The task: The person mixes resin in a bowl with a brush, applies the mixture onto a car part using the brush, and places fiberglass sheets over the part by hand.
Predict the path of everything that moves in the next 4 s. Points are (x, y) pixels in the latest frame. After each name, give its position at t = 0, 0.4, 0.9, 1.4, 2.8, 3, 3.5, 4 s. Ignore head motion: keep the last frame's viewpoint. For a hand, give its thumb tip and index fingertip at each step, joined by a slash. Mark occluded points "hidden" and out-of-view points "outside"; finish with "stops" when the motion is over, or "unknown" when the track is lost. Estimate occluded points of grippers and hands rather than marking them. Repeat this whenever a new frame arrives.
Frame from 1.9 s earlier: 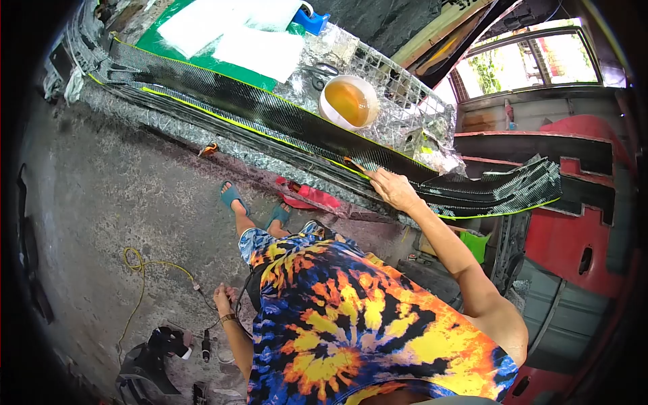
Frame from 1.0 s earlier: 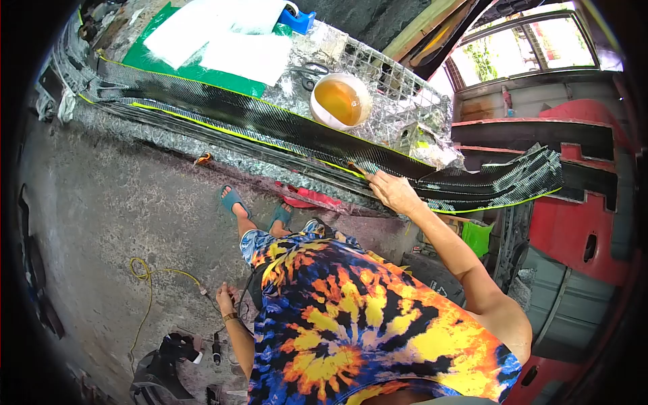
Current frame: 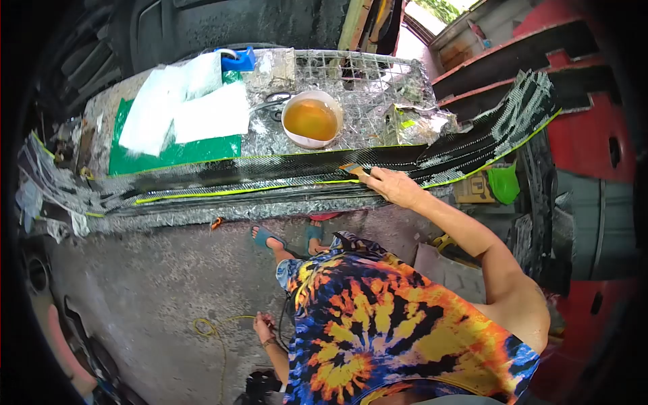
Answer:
wooden-handled paintbrush: (357, 171) (371, 169) (404, 170) (355, 175) (395, 168) (333, 178) (365, 125) (326, 115)
left hand: (257, 312)/(262, 315) (255, 308)/(260, 307) (251, 300)/(255, 301) (260, 309)/(264, 311) (227, 284)/(229, 286) (232, 284)/(234, 287) (237, 296)/(238, 298) (258, 316)/(266, 321)
right hand: (373, 187)/(364, 178) (388, 186)/(377, 175) (408, 182)/(403, 172) (367, 187)/(364, 179) (408, 186)/(406, 176) (345, 189)/(340, 181) (375, 135)/(370, 122) (333, 113)/(335, 113)

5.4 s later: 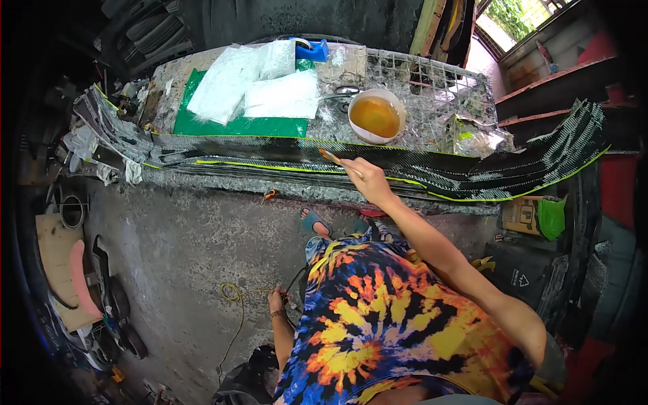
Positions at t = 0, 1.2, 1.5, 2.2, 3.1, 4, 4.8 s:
wooden-handled paintbrush: (338, 162) (403, 164) (383, 171) (447, 164) (463, 173) (330, 167) (349, 157)
left hand: (278, 285)/(281, 288) (273, 279)/(276, 283) (267, 270)/(269, 274) (274, 264)/(275, 267) (279, 265)/(281, 268) (285, 286)/(288, 290) (231, 259)/(233, 261)
right hand: (351, 170)/(346, 160) (414, 180)/(411, 170) (399, 190)/(395, 180) (456, 182)/(456, 172) (470, 192)/(469, 184) (343, 178)/(337, 169) (360, 166)/(358, 159)

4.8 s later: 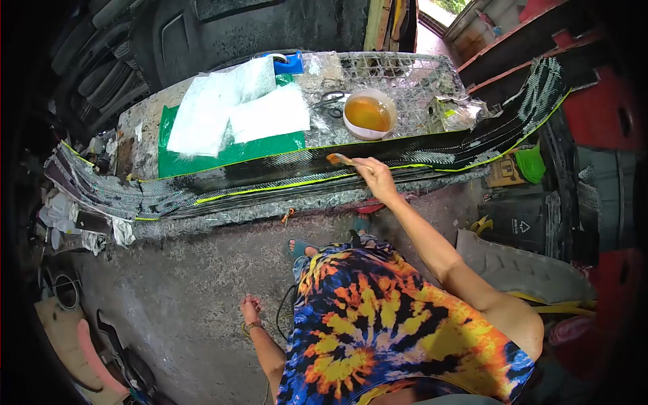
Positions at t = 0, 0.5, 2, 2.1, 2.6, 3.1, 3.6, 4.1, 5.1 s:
wooden-handled paintbrush: (346, 161) (401, 151) (277, 170) (286, 164) (257, 158) (224, 151) (361, 165) (309, 171) (250, 176)
left hand: (247, 295)/(251, 296) (262, 296)/(266, 298) (260, 312)/(265, 313) (263, 311)/(268, 311) (273, 316)/(277, 315) (292, 329)/(300, 331) (187, 287)/(190, 291) (145, 266)/(144, 268) (155, 266)/(155, 267)
right hand: (359, 166)/(355, 161) (410, 155)/(409, 150) (287, 171)/(284, 166) (297, 165)/(294, 159) (258, 172)/(261, 167) (229, 146)/(230, 143) (379, 167)/(373, 170) (290, 182)/(304, 176) (229, 193)/(238, 186)

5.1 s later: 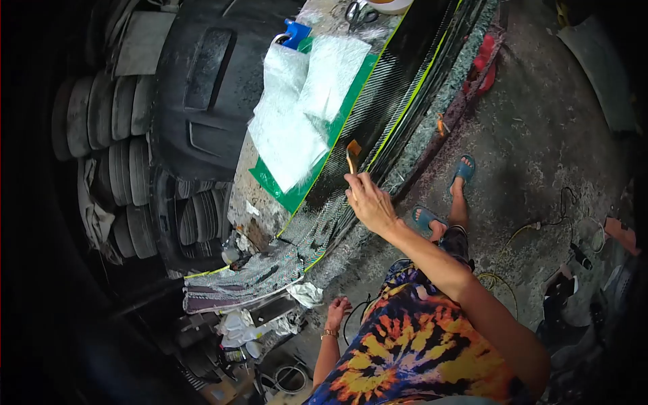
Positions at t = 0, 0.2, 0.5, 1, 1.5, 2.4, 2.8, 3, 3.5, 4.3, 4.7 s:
wooden-handled paintbrush: (352, 160) (334, 184) (315, 219) (341, 178) (314, 215) (302, 223) (298, 238) (355, 156) outside hidden hidden
left hand: (346, 298)/(347, 298) (344, 305)/(345, 304) (346, 308)/(348, 308) (348, 306)/(351, 306) (352, 310)/(355, 309) (357, 310)/(359, 309) (363, 294)/(365, 294) (361, 283)/(362, 284) (388, 280)/(394, 286) (317, 117)/(308, 114) (312, 108)/(304, 106)
right hand: (350, 191)/(351, 177) (331, 215)/(332, 200) (324, 244)/(318, 231) (336, 205)/(340, 186) (316, 243)/(315, 227) (306, 251)/(304, 236) (321, 257)/(311, 244) (381, 172)/(378, 148) outside (374, 11)/outside outside

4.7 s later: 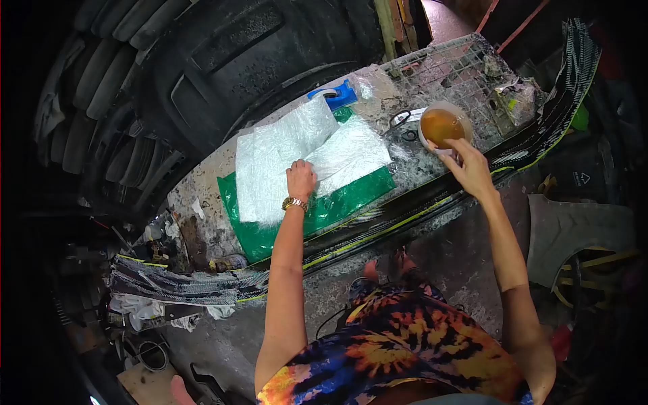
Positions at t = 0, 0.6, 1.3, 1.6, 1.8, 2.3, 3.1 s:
narrow white fiberglass strip: hidden (343, 134) (402, 148) (352, 200) (343, 221) (328, 239) (318, 235)
left hand: (312, 174)/(308, 168) (255, 156)/(248, 144) (275, 173)/(266, 152) (321, 217)/(316, 201) (299, 239)/(293, 241) (286, 257)/(287, 255) (285, 257)/(280, 263)
right hand: (444, 157)/(448, 144) (302, 126)/(298, 118) (399, 145)/(402, 132) (361, 195)/(361, 182) (369, 207)/(367, 194) (362, 221)/(359, 213) (361, 228)/(360, 217)

